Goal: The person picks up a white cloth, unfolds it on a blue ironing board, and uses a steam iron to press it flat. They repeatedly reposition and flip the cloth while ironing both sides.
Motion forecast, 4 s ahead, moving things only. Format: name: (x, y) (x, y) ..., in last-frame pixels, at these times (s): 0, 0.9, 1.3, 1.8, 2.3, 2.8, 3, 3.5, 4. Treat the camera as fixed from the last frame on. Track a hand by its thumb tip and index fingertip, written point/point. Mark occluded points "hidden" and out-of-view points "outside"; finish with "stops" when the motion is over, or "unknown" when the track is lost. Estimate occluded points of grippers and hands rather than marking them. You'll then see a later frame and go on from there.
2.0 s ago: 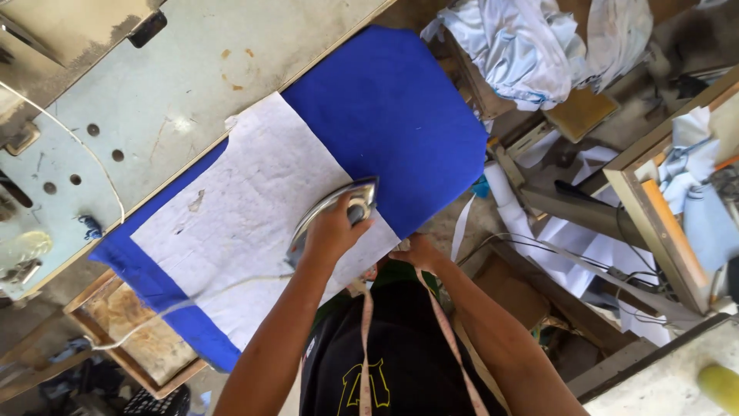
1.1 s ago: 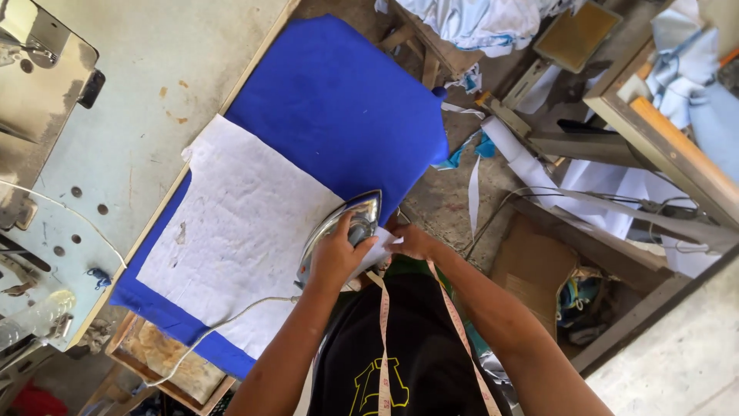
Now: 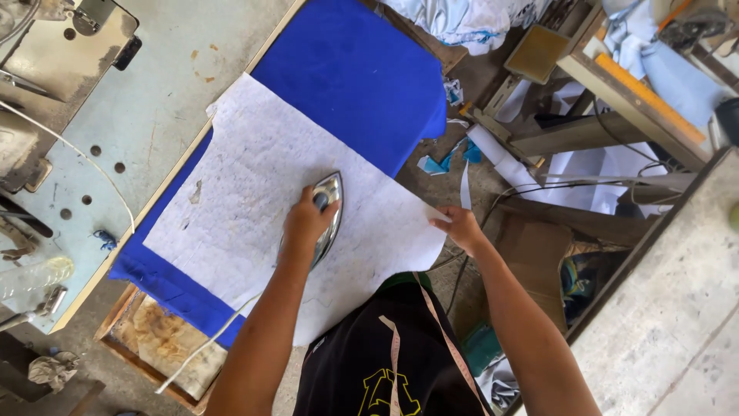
steam iron: (316, 222) (221, 296) (258, 198) (264, 186) (213, 260) (239, 148) (211, 186) (164, 333) (181, 361)
white cloth piece: (289, 214) (296, 213) (280, 206) (278, 203) (266, 206) stops
left hand: (338, 204)/(314, 190) (220, 275)/(201, 274) (278, 177)/(257, 177) (284, 164)/(260, 164) (213, 242)/(192, 245) (260, 112)/(239, 114) (224, 154)/(206, 158) (137, 314)/(131, 330) (150, 350)/(154, 363)
right hand: (429, 220)/(434, 213) (434, 200)/(443, 192) (390, 194)/(400, 178) (399, 178)/(413, 179) (290, 162)/(279, 123) (293, 165)/(279, 121) (294, 164)/(279, 122) (292, 162)/(284, 121) (360, 201)/(365, 166)

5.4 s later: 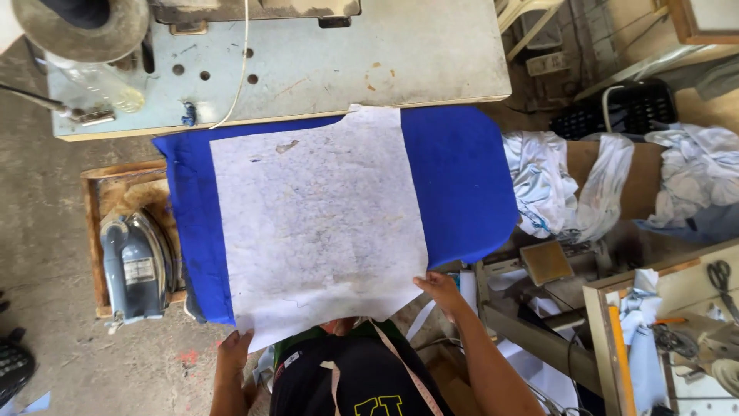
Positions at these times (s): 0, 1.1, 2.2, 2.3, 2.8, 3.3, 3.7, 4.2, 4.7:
steam iron: (137, 265) (137, 265) (288, 214) (308, 204) (358, 157) (371, 159) (372, 165) (343, 195) (311, 193)
white cloth piece: (320, 225) (334, 237) (326, 220) stops
left hand: (252, 329)/(253, 336) (142, 315)/(131, 317) (317, 212)/(300, 195) (338, 200)/(321, 185) (382, 144)/(362, 132) (399, 147)/(379, 132) (403, 154)/(382, 143) (370, 186)/(349, 174) (328, 175)/(307, 167)
right hand: (412, 278)/(435, 286) (423, 298)/(424, 298) (387, 205)/(398, 182) (385, 200)/(396, 173) (387, 197)/(402, 167) (392, 192)/(405, 165) (419, 183)/(433, 160) (386, 165)/(391, 141) (363, 171)/(379, 143)

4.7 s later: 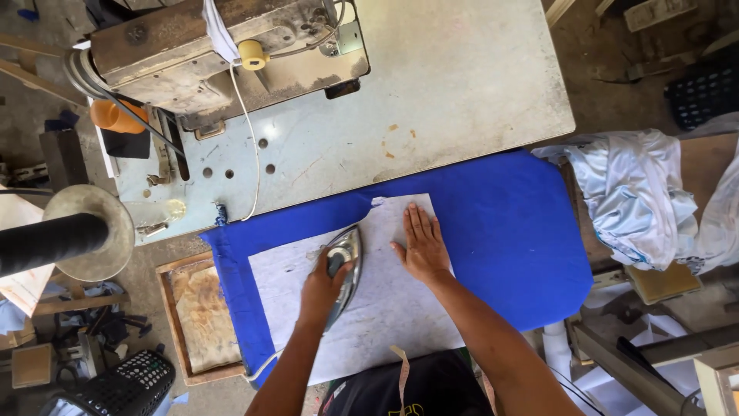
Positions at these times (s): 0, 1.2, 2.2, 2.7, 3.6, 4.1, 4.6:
steam iron: (338, 275) (242, 300) (355, 285) (348, 308) (332, 347) (283, 366) (412, 350)
white cloth piece: (360, 295) (360, 295) (360, 295) (352, 283) (363, 274) (363, 271) (343, 273)
left hand: (349, 263)/(331, 249) (246, 284)/(225, 277) (386, 294)/(370, 268) (378, 322)/(362, 294) (361, 370)/(354, 334) (312, 386)/(305, 352) (452, 380)/(446, 345)
right hand: (391, 242)/(405, 210) (369, 256)/(382, 220) (454, 268)/(468, 249) (465, 345)/(467, 336) (463, 352)/(464, 345) (453, 347)/(464, 331) (453, 339)/(460, 326)

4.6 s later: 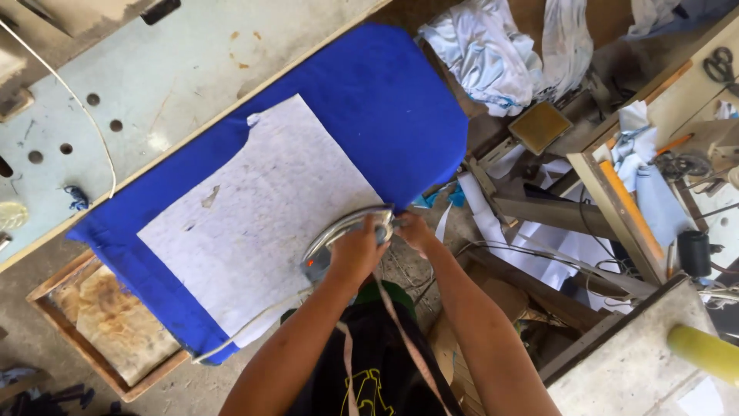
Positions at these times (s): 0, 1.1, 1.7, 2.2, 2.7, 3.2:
steam iron: (346, 242) (129, 338) (127, 348) stops
white cloth piece: (266, 220) (293, 217) (220, 280) (280, 296) (316, 411) (297, 244)
left hand: (389, 246)/(373, 219) (109, 316)/(93, 330) (237, 363)/(238, 349) (200, 320)/(199, 300) outside (126, 250)/(139, 251)
right hand: (389, 228)/(392, 216) (398, 226)/(402, 217) (303, 261)/(295, 229) outside/(421, 350) (326, 386)/(340, 393) (326, 111)/(327, 124)

